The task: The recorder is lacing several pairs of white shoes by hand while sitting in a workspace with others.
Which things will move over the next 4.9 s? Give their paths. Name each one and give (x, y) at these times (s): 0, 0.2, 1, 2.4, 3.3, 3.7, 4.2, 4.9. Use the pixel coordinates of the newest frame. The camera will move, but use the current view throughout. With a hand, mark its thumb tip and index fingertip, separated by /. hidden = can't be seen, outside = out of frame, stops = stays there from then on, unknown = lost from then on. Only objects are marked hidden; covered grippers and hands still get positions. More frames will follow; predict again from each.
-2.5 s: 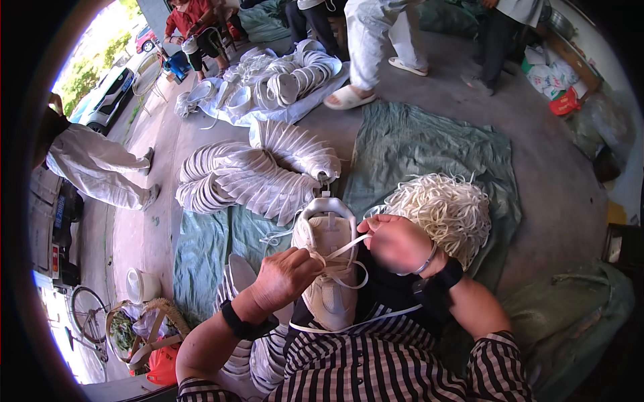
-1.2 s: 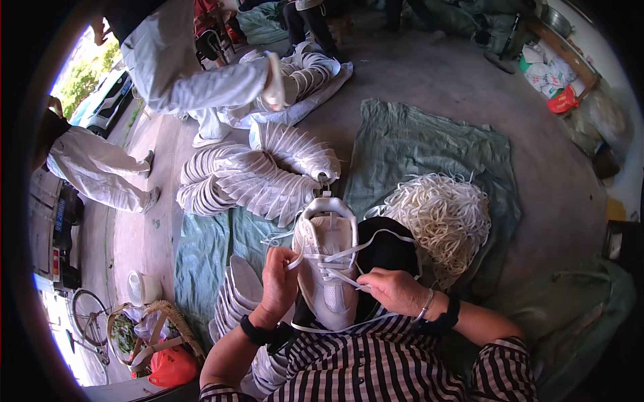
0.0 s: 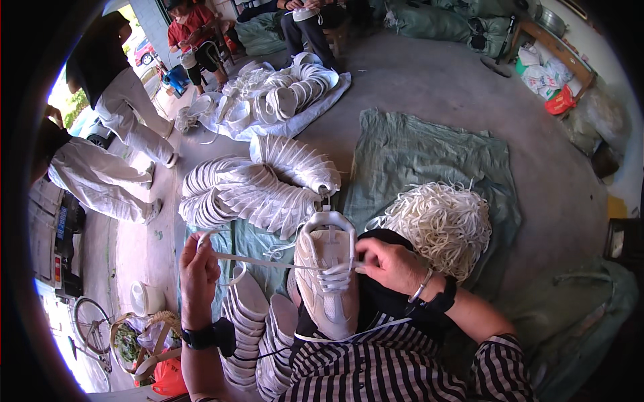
white shoelace: (320, 268) (324, 273) (328, 276) (334, 277) (333, 277) (334, 278) (333, 280) (351, 263)
left hand: (204, 240)/(206, 236) (200, 245)/(202, 239) (297, 268)/(296, 275) (309, 270)/(313, 280) (312, 271)/(313, 278) (308, 275)/(314, 253) (318, 272)/(317, 266) (318, 261)/(320, 255)
right hand: (365, 266)/(364, 257) (392, 290)/(393, 290) (379, 258)/(368, 247) (370, 270)/(366, 266) (359, 262)/(361, 257) (358, 269)/(350, 259) (354, 270)/(351, 268) (371, 193)/(367, 199)

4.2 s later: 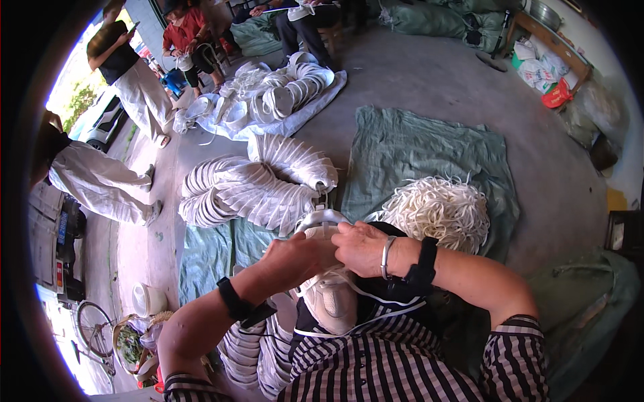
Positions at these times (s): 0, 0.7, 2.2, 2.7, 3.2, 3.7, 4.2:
white shoelace: (332, 273) (349, 255) (353, 282) (334, 265) (341, 276) (324, 266) (332, 258)
left hand: (317, 265)/(316, 259) (317, 253)/(319, 247) (343, 271)/(346, 262) (317, 251)/(322, 240) (331, 259)/(334, 243) (297, 241)/(309, 251) (206, 223)/(217, 223)
right hand: (353, 263)/(349, 260) (367, 185)/(363, 191) (346, 245)/(346, 241) (347, 250)/(349, 249) (347, 255)/(350, 254) (350, 247)/(362, 250) (411, 219)/(399, 228)

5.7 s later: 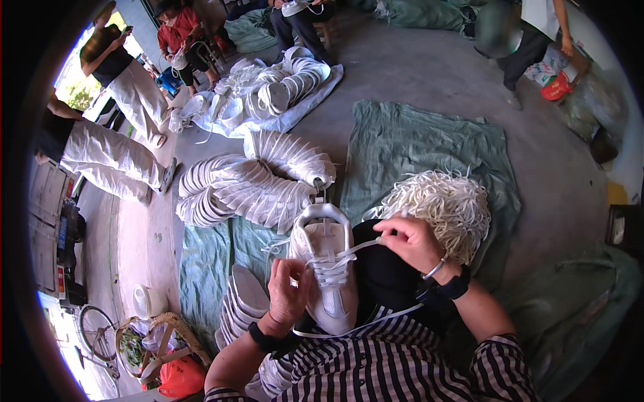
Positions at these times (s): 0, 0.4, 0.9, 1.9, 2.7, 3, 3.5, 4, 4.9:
white shoelace: (334, 261) (328, 264) (326, 258) (323, 261) (323, 261) (327, 263) (336, 262) (331, 266) (335, 280)
left hand: (306, 270)/(301, 264) (302, 264)/(300, 261) (261, 243)/(264, 237) (264, 248)/(269, 243) (269, 254)/(273, 249) (257, 263)/(259, 257) (271, 256)/(267, 237) (303, 264)/(306, 268) (316, 260)/(315, 241)
right hand: (378, 245)/(377, 233) (351, 262)/(354, 258) (357, 263)/(361, 255) (349, 263)/(349, 258) (349, 257)/(355, 253) (387, 243)/(386, 244) (480, 220)/(483, 211) (359, 255)/(362, 253) (355, 252)/(349, 247)

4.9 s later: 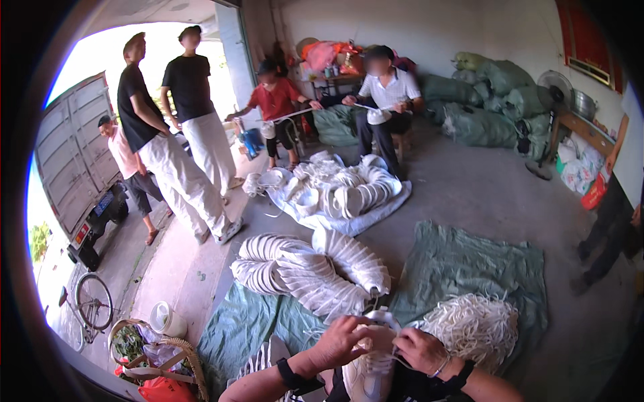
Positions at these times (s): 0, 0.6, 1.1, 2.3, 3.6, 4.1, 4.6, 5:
white shoelace: (380, 368) (390, 351) (398, 336) (400, 341) (401, 333) (446, 332) (418, 351) (388, 361)
left hand: (370, 349)/(375, 335) (374, 340)/(389, 335) (375, 344)/(386, 342) (363, 347)/(371, 341) (371, 354)/(367, 351) (393, 341)/(400, 331) (401, 340)/(412, 339) (364, 359)/(367, 358)
right hand: (402, 350)/(399, 345) (390, 341)/(393, 335) (425, 288)/(421, 291) (480, 295)/(473, 290) (452, 312)/(450, 320) unknown

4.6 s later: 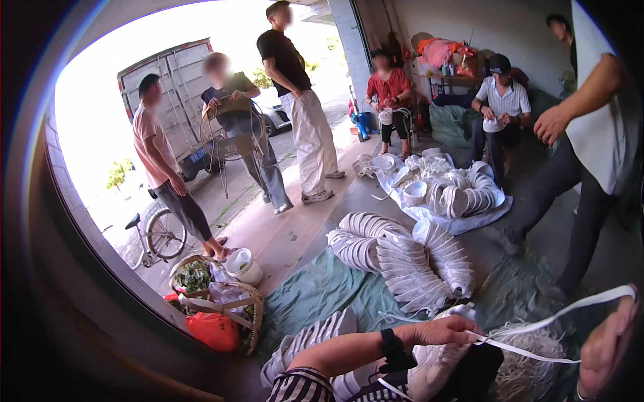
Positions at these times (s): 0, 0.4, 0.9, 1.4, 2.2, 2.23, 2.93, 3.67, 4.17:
white shoelace: (493, 340) (463, 346) (461, 341) (440, 349) (446, 348) (446, 347) (446, 347) (439, 356) (442, 356)
left hand: (473, 335)/(479, 339) (434, 347)/(435, 348) (352, 270)/(353, 275) (330, 285)/(333, 287) (430, 338)/(426, 345) (429, 338)/(425, 345) (431, 330)/(426, 339) (440, 340)/(441, 333) (443, 320)/(442, 326)
right hand: (623, 283)/(606, 300) (621, 279)/(607, 302) (601, 355)/(600, 354) (481, 342)/(485, 332) (467, 347)/(469, 346) (467, 348)/(467, 346) (466, 348)/(465, 347) (455, 343)/(457, 340) (437, 332)/(434, 330)

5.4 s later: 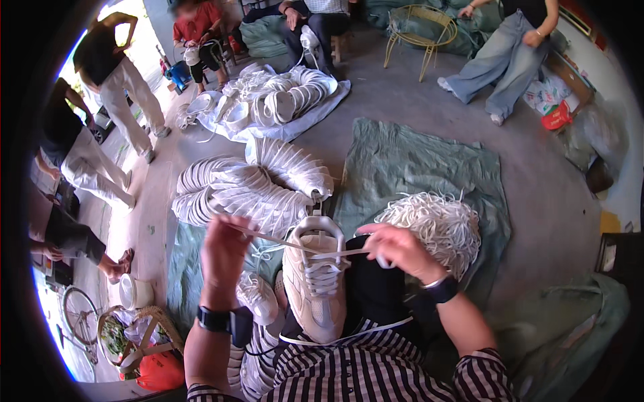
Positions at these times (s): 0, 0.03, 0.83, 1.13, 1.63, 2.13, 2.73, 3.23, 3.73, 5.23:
white shoelace: (320, 257) (324, 256) (321, 266) (321, 272) (323, 266) (326, 260) (315, 264) (318, 267) (321, 265) (326, 269)
left hand: (214, 218)/(223, 224) (205, 215)/(214, 220) (276, 258)/(282, 261) (288, 285)/(287, 294) (307, 266)/(297, 268) (242, 243)/(254, 253) (191, 230)/(200, 224) (203, 234)/(214, 232) (186, 233)/(193, 226) (305, 267)/(299, 268)
right hand: (385, 240)/(377, 243) (372, 250)/(366, 253) (351, 267)/(352, 268) (348, 257)/(348, 254) (339, 264)/(347, 271) (370, 247)/(368, 257) (348, 260)/(353, 265) (382, 245)/(374, 251) (368, 241)/(366, 239) (345, 254)/(340, 252)

